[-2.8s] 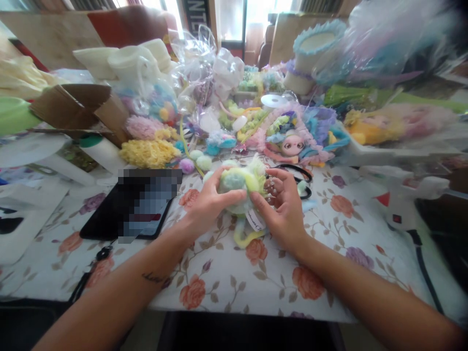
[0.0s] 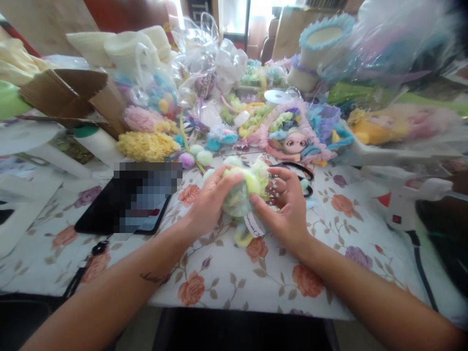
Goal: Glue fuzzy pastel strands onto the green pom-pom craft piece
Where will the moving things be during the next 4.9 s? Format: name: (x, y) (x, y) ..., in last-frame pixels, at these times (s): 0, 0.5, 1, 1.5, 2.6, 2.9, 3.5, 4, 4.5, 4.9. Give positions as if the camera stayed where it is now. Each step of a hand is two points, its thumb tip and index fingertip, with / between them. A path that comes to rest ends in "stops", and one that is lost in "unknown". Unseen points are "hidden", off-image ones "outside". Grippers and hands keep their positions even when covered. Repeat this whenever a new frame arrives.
left hand: (245, 173)/(242, 180) (251, 192)/(242, 175) (252, 190)/(244, 174) (250, 192)/(242, 176) (250, 191)/(242, 174) (252, 192)/(242, 174) (248, 187)/(242, 174) (253, 192)/(244, 173) (243, 172)/(243, 176) (243, 175)/(241, 176)

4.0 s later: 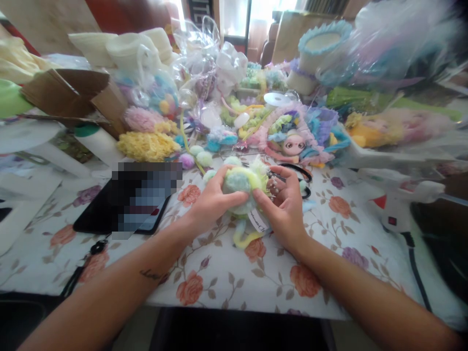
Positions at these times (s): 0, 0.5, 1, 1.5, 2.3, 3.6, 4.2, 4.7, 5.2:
left hand: (253, 193)/(244, 174) (243, 173)/(243, 177) (242, 176)/(241, 177) unknown
right hand: (253, 188)/(270, 171) (252, 191)/(267, 172) (250, 194)/(265, 172) (252, 190)/(265, 172) (253, 186)/(267, 171) (254, 194)/(258, 176) (249, 199)/(257, 175) (253, 198)/(258, 176) (253, 196)/(257, 177)

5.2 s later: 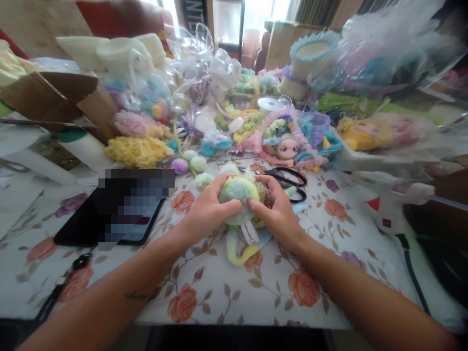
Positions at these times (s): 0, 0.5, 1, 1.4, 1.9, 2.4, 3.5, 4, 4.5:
right hand: (248, 201)/(253, 182) (250, 192)/(253, 183) (251, 199)/(252, 184) (255, 197)/(253, 185) (254, 196)/(251, 186) (251, 193)/(252, 188) (247, 190)/(251, 188) (252, 198)/(249, 187) (252, 205)/(248, 187)

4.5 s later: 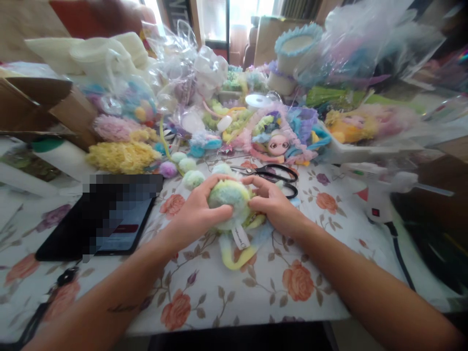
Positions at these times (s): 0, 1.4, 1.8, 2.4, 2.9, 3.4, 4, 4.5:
green and yellow pom-pom craft piece: (231, 201) (235, 188) (237, 196) (235, 188) (239, 189) (243, 187) (225, 176) (200, 168)
fuzzy yellow and blue strand: (231, 263) (231, 263) (231, 263) (231, 263) (231, 263) (231, 263) (231, 263) (242, 245)
left hand: (232, 207)/(236, 186) (244, 202)/(227, 167) (236, 191)/(233, 176) (239, 197)/(228, 169) (246, 213)/(231, 170) (250, 215)/(235, 170) (225, 181)/(222, 165) (205, 171)/(202, 155)
right hand: (241, 205)/(237, 187) (251, 183)/(246, 179) (238, 217)/(246, 181) (240, 213)/(247, 178) (238, 204)/(250, 173) (251, 184)/(257, 172) (289, 156)/(287, 168) (257, 216)/(252, 219)

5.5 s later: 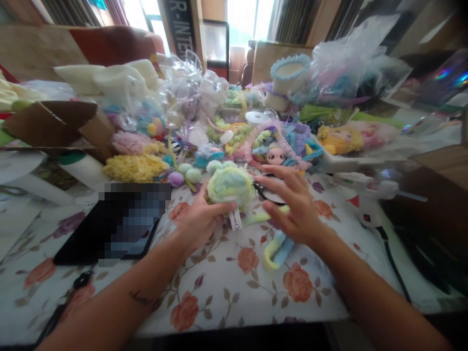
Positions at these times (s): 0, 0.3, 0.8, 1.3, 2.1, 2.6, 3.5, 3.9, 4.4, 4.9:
green and yellow pom-pom craft piece: (230, 187) (228, 186) (228, 185) (228, 185) (233, 188) (235, 190) (212, 181) (217, 182) (213, 179) (211, 181)
white hot glue gun: (369, 194) (369, 194) (369, 194) (369, 194) (369, 194) (369, 194) (369, 194) (372, 192) (320, 185) (265, 205)
left hand: (241, 202)/(225, 171) (240, 202)/(224, 171) (241, 202)/(220, 171) (242, 201)/(221, 170) (241, 203)/(227, 170) (240, 208)/(229, 171) (213, 178)/(205, 161) (217, 180)/(207, 163) (213, 177)/(201, 162) (211, 177)/(198, 165)
right hand: (265, 199)/(254, 184) (242, 225)/(233, 204) (244, 221)/(234, 203) (242, 223)/(231, 204) (243, 226)/(232, 205) (250, 218)/(244, 181) (346, 201)/(337, 196) (357, 206)/(364, 207) (298, 206)/(292, 204) (249, 222)/(248, 235)

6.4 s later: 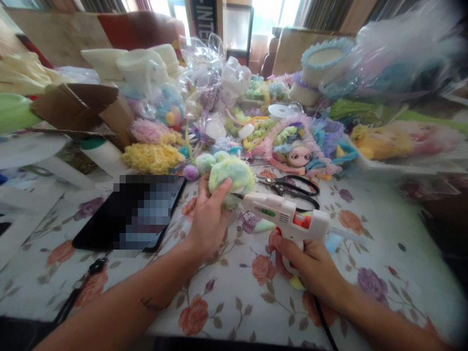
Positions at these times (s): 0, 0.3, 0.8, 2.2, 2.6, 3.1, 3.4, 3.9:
left hand: (234, 192)/(231, 179) (231, 202)/(231, 182) unknown

